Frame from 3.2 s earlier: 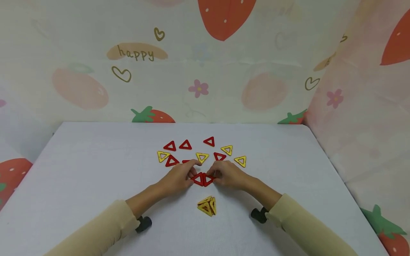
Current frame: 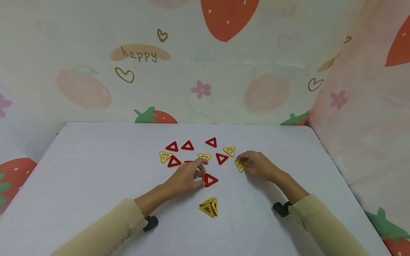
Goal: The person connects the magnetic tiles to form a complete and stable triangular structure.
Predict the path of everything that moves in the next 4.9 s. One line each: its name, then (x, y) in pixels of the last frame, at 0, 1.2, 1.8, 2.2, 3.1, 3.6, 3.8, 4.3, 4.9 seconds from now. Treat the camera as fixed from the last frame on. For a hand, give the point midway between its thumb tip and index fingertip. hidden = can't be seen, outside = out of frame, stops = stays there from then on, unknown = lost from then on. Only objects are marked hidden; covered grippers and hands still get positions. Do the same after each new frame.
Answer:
yellow triangular magnetic tile: (241, 166) (230, 172) (223, 173) (220, 173) (216, 174) stops
right hand: (236, 162) (225, 167) (219, 169) (216, 169) (215, 168) (213, 170) stops

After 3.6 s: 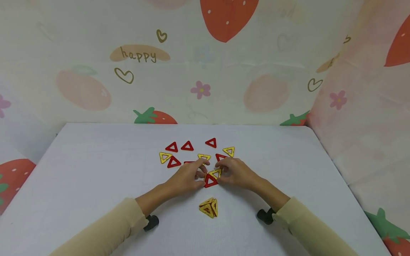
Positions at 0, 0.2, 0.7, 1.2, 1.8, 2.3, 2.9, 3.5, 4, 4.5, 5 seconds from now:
yellow triangular magnetic tile: (216, 174) (216, 174) (216, 174) (215, 175) (213, 176) (209, 176) stops
right hand: (213, 170) (212, 170) (213, 169) (211, 168) (210, 170) (209, 173) (211, 175) (210, 172) (209, 172) (213, 162) (216, 159)

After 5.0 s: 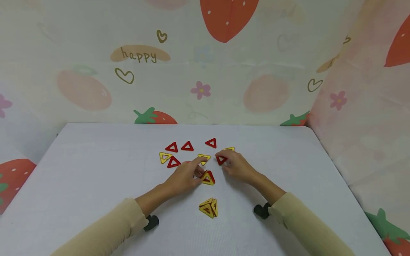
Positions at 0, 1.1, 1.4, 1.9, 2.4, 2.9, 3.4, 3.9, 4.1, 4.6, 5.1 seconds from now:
red triangular magnetic tile: (221, 160) (221, 169) (221, 173) (217, 175) (217, 176) (217, 176) (217, 176) (216, 175) (215, 175) stops
right hand: (216, 159) (216, 164) (216, 167) (213, 169) (214, 169) (214, 169) (214, 168) (212, 168) (211, 168) (208, 169) (208, 170)

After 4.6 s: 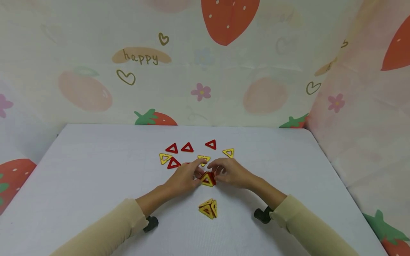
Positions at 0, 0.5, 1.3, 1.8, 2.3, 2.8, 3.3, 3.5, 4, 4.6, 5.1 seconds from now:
yellow triangular magnetic tile: (204, 160) (204, 160) (204, 160) (204, 160) (204, 160) (204, 160) (203, 160) (203, 160) (205, 162) (211, 165) (212, 167)
left hand: (204, 169) (203, 169) (204, 170) (204, 175) (194, 161) (191, 158) stops
right hand: (208, 170) (208, 171) (209, 174) (209, 179) (209, 164) (202, 159) (201, 158) (201, 158) (204, 161) (210, 164) (210, 163)

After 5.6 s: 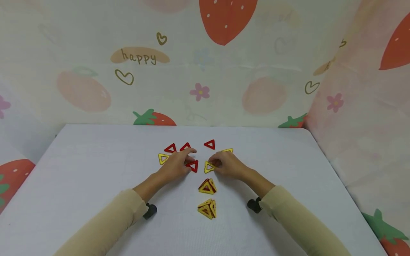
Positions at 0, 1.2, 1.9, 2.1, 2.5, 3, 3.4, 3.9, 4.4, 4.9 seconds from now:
red triangular magnetic tile: (193, 166) hidden (198, 167) (198, 167) (198, 167) (199, 167) (200, 167) stops

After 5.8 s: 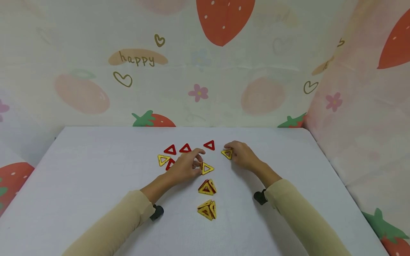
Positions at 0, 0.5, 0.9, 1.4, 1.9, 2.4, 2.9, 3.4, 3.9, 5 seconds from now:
yellow triangular magnetic tile: (227, 154) (227, 153) (227, 154) (222, 157) (216, 161) (213, 161) (212, 162) stops
right hand: (225, 149) (225, 150) (224, 151) (219, 154) (214, 157) (211, 157) (210, 158) (208, 158) stops

